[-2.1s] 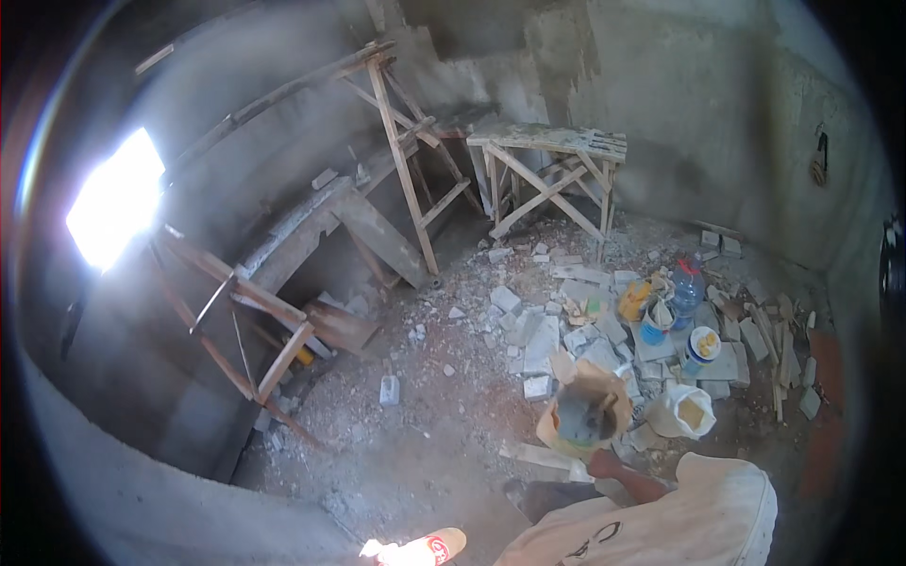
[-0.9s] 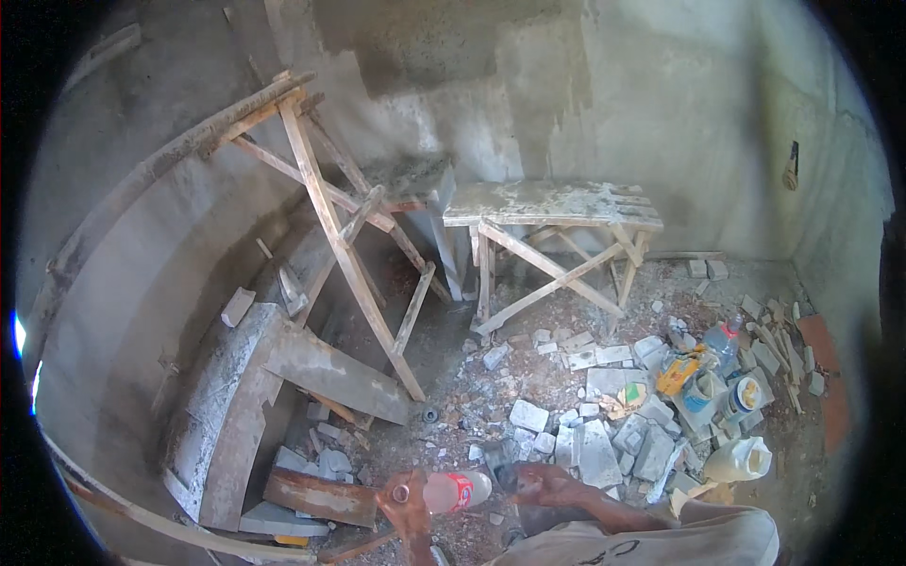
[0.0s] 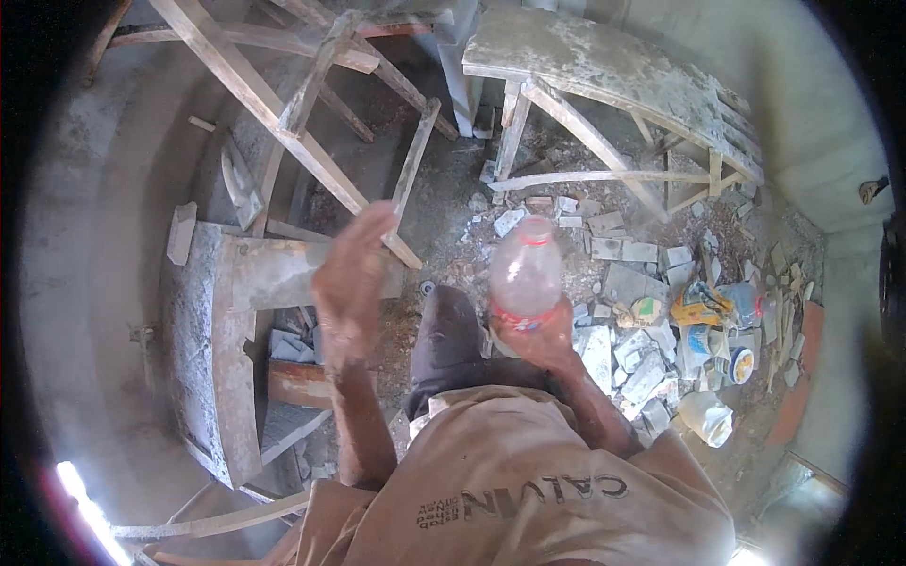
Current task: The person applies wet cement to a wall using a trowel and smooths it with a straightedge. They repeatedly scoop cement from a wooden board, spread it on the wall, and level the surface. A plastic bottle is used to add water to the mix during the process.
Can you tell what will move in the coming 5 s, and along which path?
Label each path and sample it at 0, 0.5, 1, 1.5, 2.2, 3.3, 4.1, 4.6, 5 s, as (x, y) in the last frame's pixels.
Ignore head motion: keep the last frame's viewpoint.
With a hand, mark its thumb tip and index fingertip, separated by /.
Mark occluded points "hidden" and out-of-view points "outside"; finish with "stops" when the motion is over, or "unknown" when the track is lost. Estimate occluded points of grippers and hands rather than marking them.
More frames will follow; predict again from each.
clear plastic bottle with red label: (525, 300) (573, 167) (454, 2) outside outside outside outside outside outside
left hand: (380, 256)/(373, 207) (240, 122)/(225, 124) (249, 83)/(241, 91) (246, 100)/(240, 105) (215, 106)/(221, 112) (210, 110)/(223, 112) (207, 118)/(222, 121) (208, 116)/(227, 122) (207, 138)/(222, 145)
right hand: (496, 324)/(518, 277) (549, 183)/(577, 167) (456, 24)/(469, 6) outside outside outside outside outside (290, 5)/outside

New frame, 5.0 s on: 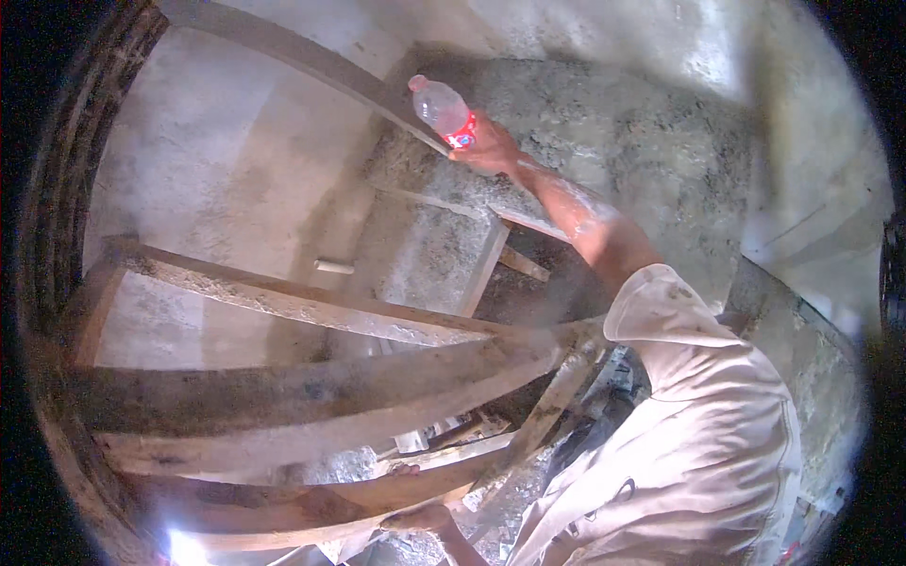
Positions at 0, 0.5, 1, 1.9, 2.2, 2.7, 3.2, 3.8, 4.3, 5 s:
cement-stained wooden bench: (793, 347) (793, 347) (793, 347) (793, 347) (793, 347) (793, 347) (793, 347) (793, 347) (818, 423) (791, 454)
left hand: (379, 526)/(387, 478) (371, 493)/(379, 453) (396, 447)/(394, 426) (348, 414)/(356, 402) (352, 407)/(331, 390) (335, 404)/(325, 391) (357, 405)/(325, 398) (613, 467)/(620, 467) (663, 433)/(662, 415) (664, 443)/(648, 430)
right hand: (454, 156)/(472, 119) (570, 172)/(597, 151) (663, 503)/(658, 510) outside outside outside (750, 521)/(744, 519) unknown

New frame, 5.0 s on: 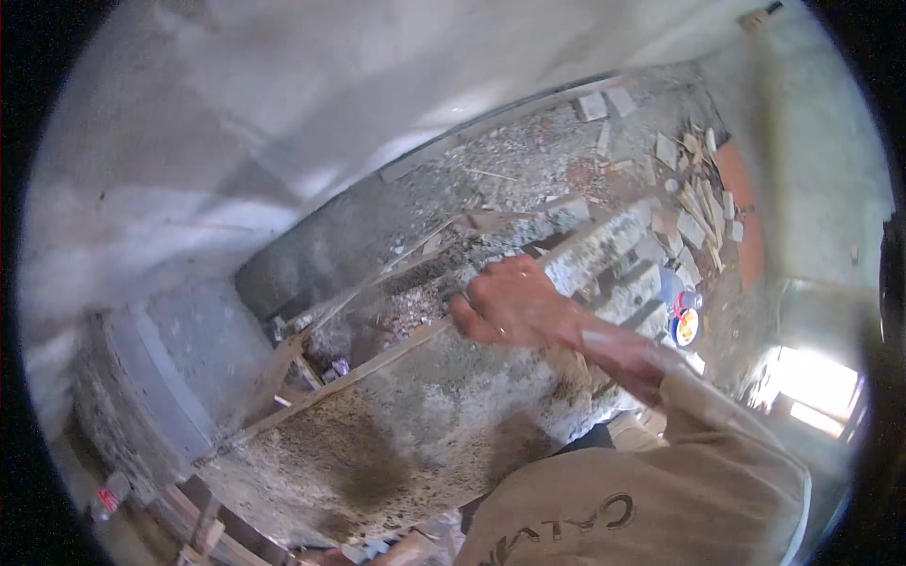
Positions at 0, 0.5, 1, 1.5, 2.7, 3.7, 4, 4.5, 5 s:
cement-stained wooden bench: (453, 403) (493, 355) (573, 206) (571, 182) hidden hidden hidden hidden (401, 220)
left hand: (288, 545)/(294, 526) (306, 553)/(308, 507) (472, 367)/(471, 336) (490, 324)/(502, 308) outside unknown
right hand: (466, 303)/(502, 305) (631, 182)/(630, 166) (707, 98)/(705, 76) (655, 260)/(647, 249) (140, 329)/(155, 324) unknown

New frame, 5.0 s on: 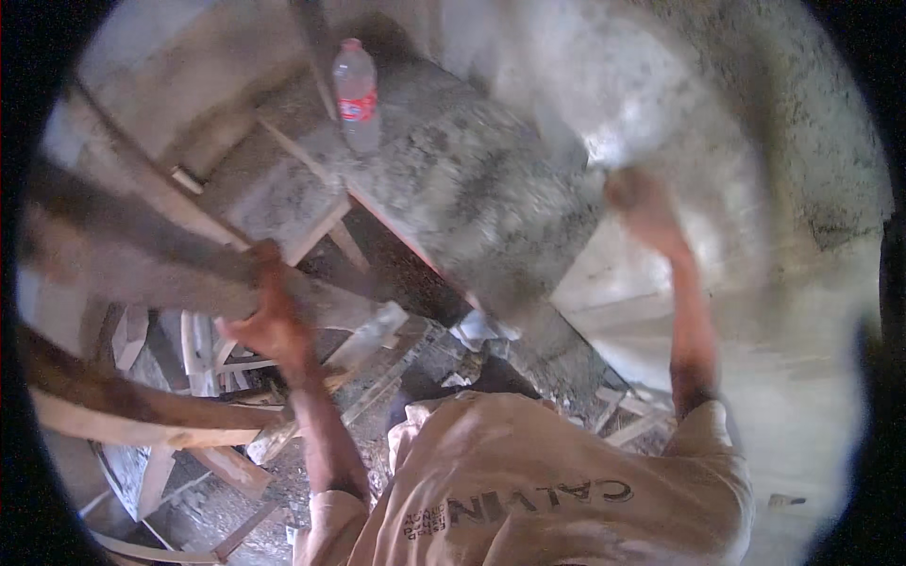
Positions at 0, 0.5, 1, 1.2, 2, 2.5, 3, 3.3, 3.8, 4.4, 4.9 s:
metal trowel with wooden handle: (600, 156) (531, 214) (521, 234) (495, 198) (428, 237) (396, 172) (435, 229) (484, 263) (506, 294) (504, 299) (555, 255)
left hand: (270, 256)/(253, 248) (223, 307)/(216, 278) (219, 317)/(206, 288) (222, 314)/(213, 291) (229, 299)/(210, 281) (220, 310)/(196, 286) (218, 328)/(198, 296) (223, 309)/(201, 285) (219, 304)/(205, 273) (206, 318)/(196, 280) (198, 306)/(194, 276)
right hand: (618, 191)/(620, 177) (539, 221)/(556, 239) (540, 250)/(542, 254) (526, 229)/(526, 232) (457, 247)/(467, 259) (401, 187)/(407, 203) (457, 238)/(461, 250) (513, 277)/(514, 286) (535, 305)/(541, 306) (547, 300)/(549, 304) (590, 267)/(596, 275)

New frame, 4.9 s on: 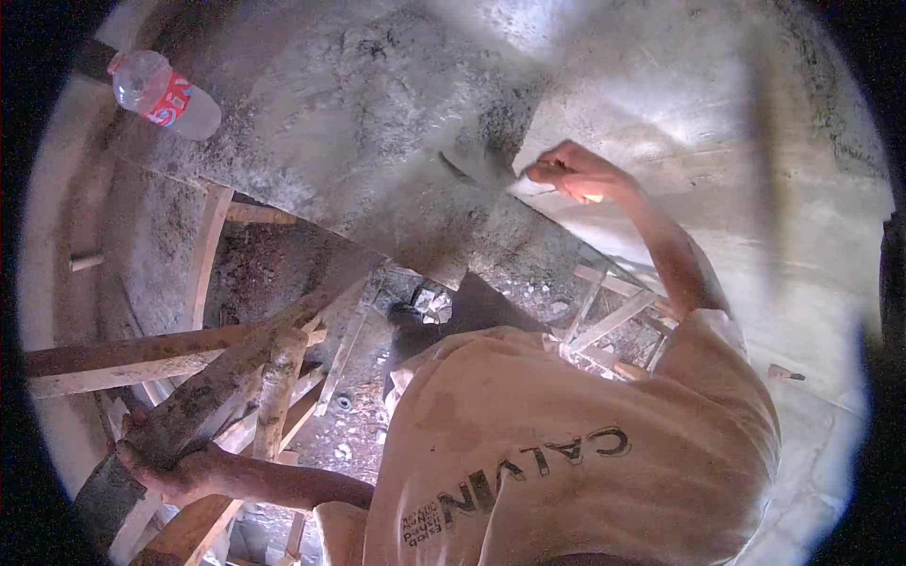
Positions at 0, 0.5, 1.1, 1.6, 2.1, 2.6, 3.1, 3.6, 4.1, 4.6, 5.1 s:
clear plastic bottle with red label: (167, 98) (167, 98) (167, 98) (167, 98) (167, 98) (167, 98) (167, 98) (167, 98) (166, 91) (241, 88) (326, 176)
metal trowel with wooden handle: (478, 170) (535, 116) (539, 106) (426, 106) (406, 93) (401, 106) (382, 102) (447, 86) (443, 64) (461, 68) (508, 111)
left hand: (133, 460)/(115, 428) (139, 456)/(120, 428) (144, 471)/(123, 435) (147, 469)/(125, 434) (150, 467)/(129, 432) (152, 468)/(131, 439) (190, 541)/(163, 525) (188, 120)/(156, 156) (183, 73)/(160, 78) (253, 81)/(242, 76) (341, 187)/(335, 171)
right hand: (530, 178)/(540, 184) (544, 142)/(557, 145) (551, 141)/(553, 142) (447, 124)/(463, 115) (433, 109)/(452, 106) (433, 140)/(433, 149) (410, 128)/(427, 157) (459, 107)/(478, 115) (469, 104)/(483, 102) (492, 112)/(499, 108) (536, 162)/(537, 156)

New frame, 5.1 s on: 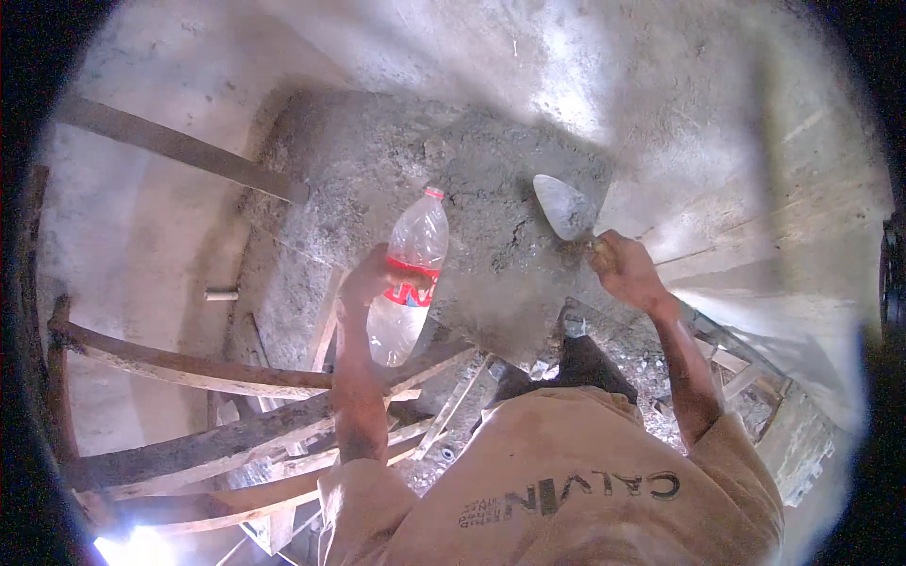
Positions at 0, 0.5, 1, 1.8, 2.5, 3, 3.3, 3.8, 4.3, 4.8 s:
clear plastic bottle with red label: (409, 279) (403, 292) (388, 304) (394, 296) (312, 295) (289, 316) (289, 290) (253, 246) (231, 287) (223, 289)
metal trowel with wooden handle: (565, 209) (522, 298) (485, 275) (502, 323) (463, 289) (466, 210) (505, 226) (429, 225) (335, 262) (320, 255)
left hand: (424, 286)/(423, 270) (421, 298)/(417, 276) (397, 305)/(403, 283) (411, 293)/(403, 277) (329, 281)/(305, 267) (305, 297)/(289, 293) (289, 268)/(274, 271) (251, 224)/(230, 236) (232, 262)/(229, 269) (222, 266)/(217, 271)
right hand: (593, 257)/(598, 249) (562, 329)/(555, 316) (505, 276)/(516, 278) (530, 331)/(531, 324) (511, 313)/(529, 311) (503, 245)/(520, 252) (537, 240)/(540, 239) (442, 245)/(459, 245) (353, 273)/(367, 269) (342, 276)/(350, 269)

